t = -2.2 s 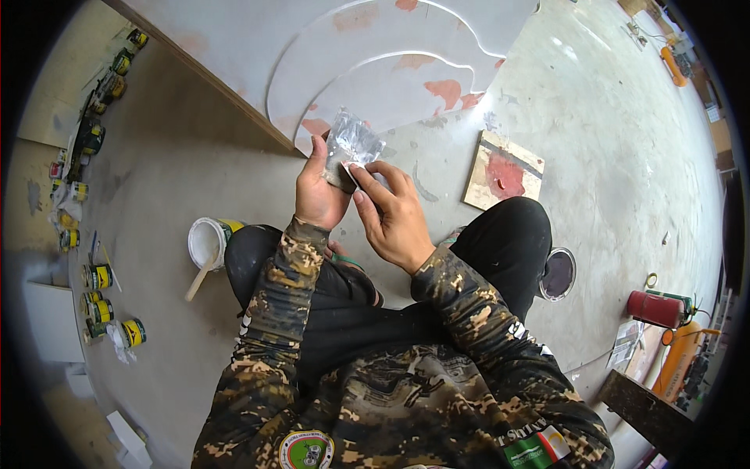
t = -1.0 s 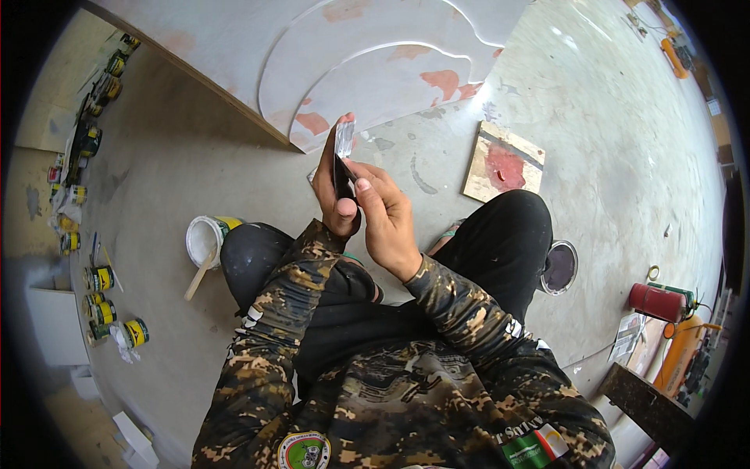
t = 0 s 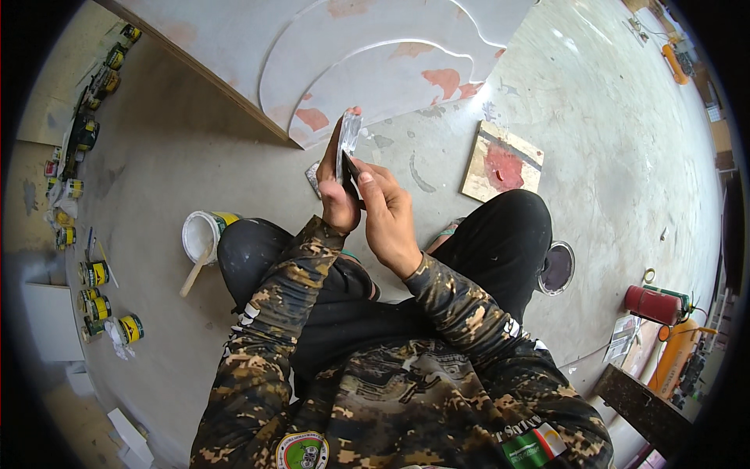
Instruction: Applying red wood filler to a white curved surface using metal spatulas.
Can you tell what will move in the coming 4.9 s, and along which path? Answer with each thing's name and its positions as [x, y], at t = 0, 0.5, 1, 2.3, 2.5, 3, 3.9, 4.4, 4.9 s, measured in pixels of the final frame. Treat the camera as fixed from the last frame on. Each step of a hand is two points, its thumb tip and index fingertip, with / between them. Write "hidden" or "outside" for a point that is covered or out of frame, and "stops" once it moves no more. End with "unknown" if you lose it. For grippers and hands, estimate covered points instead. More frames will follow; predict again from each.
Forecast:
left hand: [309, 185]/[343, 114] [264, 150]/[340, 107] [309, 181]/[346, 113] [303, 167]/[346, 115] [272, 155]/[338, 110] [310, 178]/[346, 118] [285, 162]/[346, 115] [275, 149]/[338, 113] [280, 152]/[343, 114]
right hand: [359, 179]/[350, 163] [347, 198]/[343, 170] [361, 173]/[350, 158] [363, 169]/[352, 158] [347, 192]/[344, 165] [363, 168]/[352, 154] [358, 175]/[353, 155] [359, 182]/[356, 161] [361, 175]/[357, 157]

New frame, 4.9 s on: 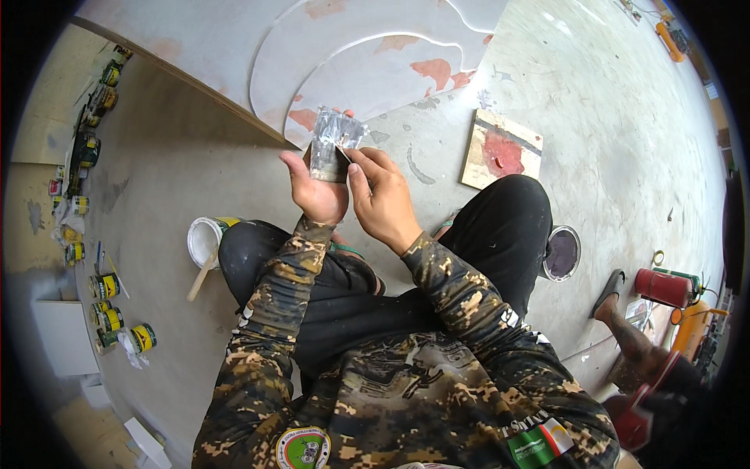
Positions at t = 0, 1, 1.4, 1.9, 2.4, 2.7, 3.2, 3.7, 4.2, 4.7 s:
left hand: [270, 153]/[332, 111] [295, 168]/[337, 118] [253, 152]/[313, 105] [271, 153]/[334, 112] [282, 162]/[337, 117] [291, 168]/[338, 121] [258, 148]/[327, 109] [264, 150]/[327, 110] [282, 162]/[338, 117] [282, 155]/[344, 116]
right hand: [353, 169]/[349, 152] [358, 160]/[348, 147] [347, 183]/[344, 157] [359, 169]/[350, 154] [352, 173]/[346, 157] [357, 170]/[351, 156] [352, 181]/[347, 158] [354, 175]/[346, 156] [357, 165]/[348, 153] [351, 177]/[346, 153]

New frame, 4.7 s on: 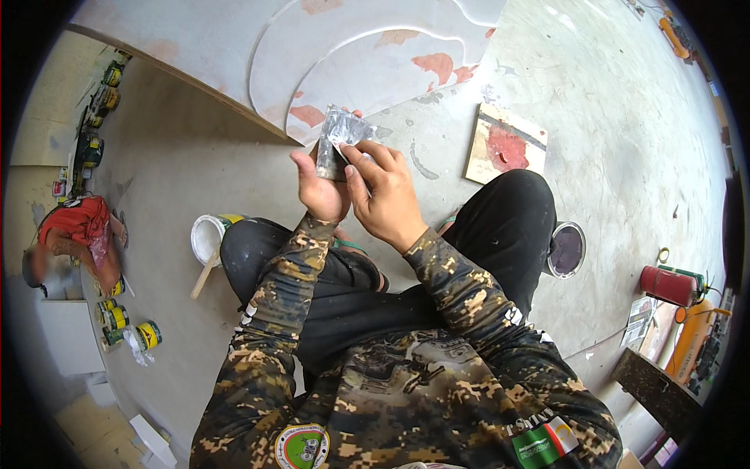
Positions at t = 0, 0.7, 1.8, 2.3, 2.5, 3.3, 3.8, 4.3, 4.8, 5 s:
silver metal spatula blade: [341, 140] [342, 136] [341, 143] [302, 131] [289, 127] [353, 136] [326, 135] [313, 133] stops
dark red-stained metal spatula blade: [346, 158] [338, 165] [349, 156] [391, 148] [388, 148] [396, 165] [413, 133] [393, 157] [390, 140] [359, 158]
left hand: [282, 152]/[344, 112] [291, 163]/[340, 116] [310, 153]/[353, 125] [283, 130]/[289, 107] [273, 127]/[267, 114] [355, 142]/[350, 120] [323, 133]/[323, 117] [312, 130]/[309, 112] [305, 130]/[302, 110] [299, 128]/[299, 109]
right hand: [352, 173]/[346, 149] [346, 178]/[339, 157] [357, 158]/[356, 136] [387, 158]/[385, 138] [394, 141]/[390, 137] [394, 138]/[395, 147] [424, 126]/[434, 120] [405, 154]/[408, 136] [403, 152]/[401, 134] [380, 172]/[366, 153]

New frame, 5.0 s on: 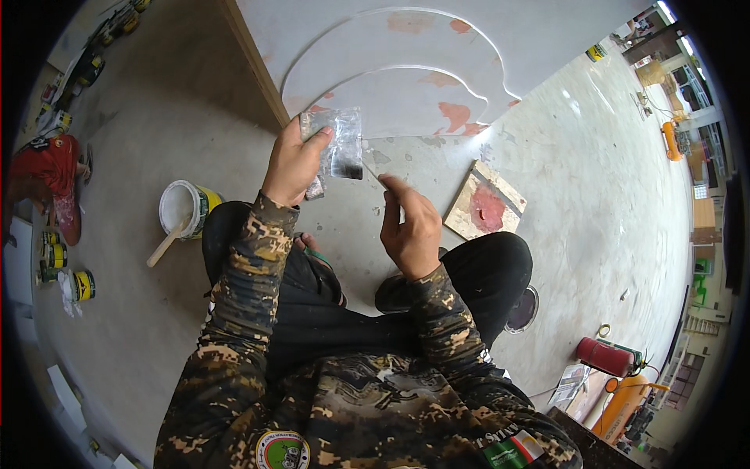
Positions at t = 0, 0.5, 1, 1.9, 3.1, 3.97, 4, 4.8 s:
silver metal spatula blade: [334, 143] [337, 155] [344, 149] [334, 152] [305, 200] [282, 186] [280, 185] [485, 192]
dark red-stained metal spatula blade: [379, 179] [398, 186] [367, 225] [392, 187] [544, 306] hidden hidden [551, 273]
left hand: [328, 129]/[333, 110] [337, 142]/[334, 124] [340, 142]/[337, 125] [334, 140]/[333, 119] [302, 187]/[313, 160] [276, 170]/[283, 169] [275, 170]/[282, 168] [482, 175]/[488, 166]
right hand: [393, 198]/[389, 177] [411, 182]/[419, 171] [383, 204]/[383, 196] [398, 197]/[410, 187] [540, 311]/[544, 302] [493, 291]/[491, 291] [493, 292]/[491, 291] [540, 290]/[561, 273]

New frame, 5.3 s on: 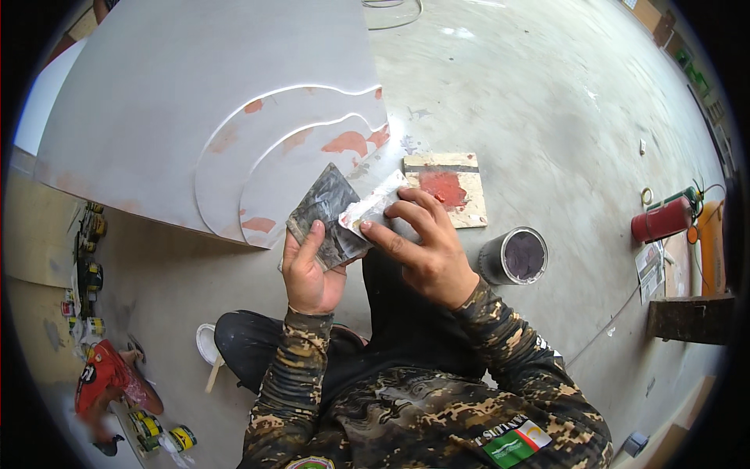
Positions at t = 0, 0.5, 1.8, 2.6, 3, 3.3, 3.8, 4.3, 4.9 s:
silver metal spatula blade: [328, 219] [305, 222] [241, 287] [254, 286] [255, 285] [257, 284] [259, 287] [256, 280] [236, 217]
dark red-stained metal spatula blade: [376, 205] [378, 203] [477, 211] [467, 210] [467, 211] [461, 212] [454, 200] [449, 189] [303, 168]
left hand: [313, 223]/[317, 196] [287, 232]/[284, 202] [229, 296]/[228, 284] [239, 291]/[239, 279] [240, 291]/[240, 277] [242, 289]/[241, 277] [243, 291]/[242, 277] [242, 285]/[244, 274] [229, 226]/[234, 216]
right hand: [401, 247]/[367, 224] [405, 236]/[368, 213] [473, 213]/[472, 206] [469, 219]/[467, 211] [470, 221]/[465, 211] [464, 218]/[461, 213] [463, 200]/[457, 193] [454, 187]/[448, 179] [331, 151]/[296, 138]

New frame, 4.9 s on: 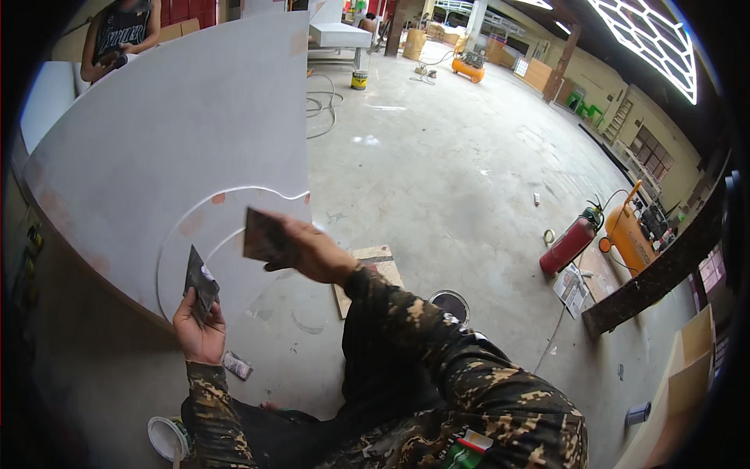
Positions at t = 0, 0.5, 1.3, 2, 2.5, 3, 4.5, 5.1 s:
silver metal spatula blade: [200, 284] [203, 309] [205, 308] [202, 296] [197, 298] [197, 301] [196, 301] [197, 308]
dark red-stained metal spatula blade: [270, 237] [240, 273] [238, 279] [237, 271] [232, 273] [224, 284] [227, 274] [216, 291]
left hand: [194, 291]/[199, 282] [194, 313]/[197, 303] [192, 310]/[196, 297] [191, 299]/[190, 284] [191, 301]/[185, 293] [189, 302]/[188, 287] [194, 304]/[184, 294] [187, 309]/[183, 298]
right hand: [294, 222]/[263, 215] [247, 261]/[230, 257] [248, 267]/[232, 257] [262, 286]/[232, 284] [257, 291]/[226, 287] [247, 295]/[221, 291] [250, 289]/[223, 282] [246, 306]/[215, 295]

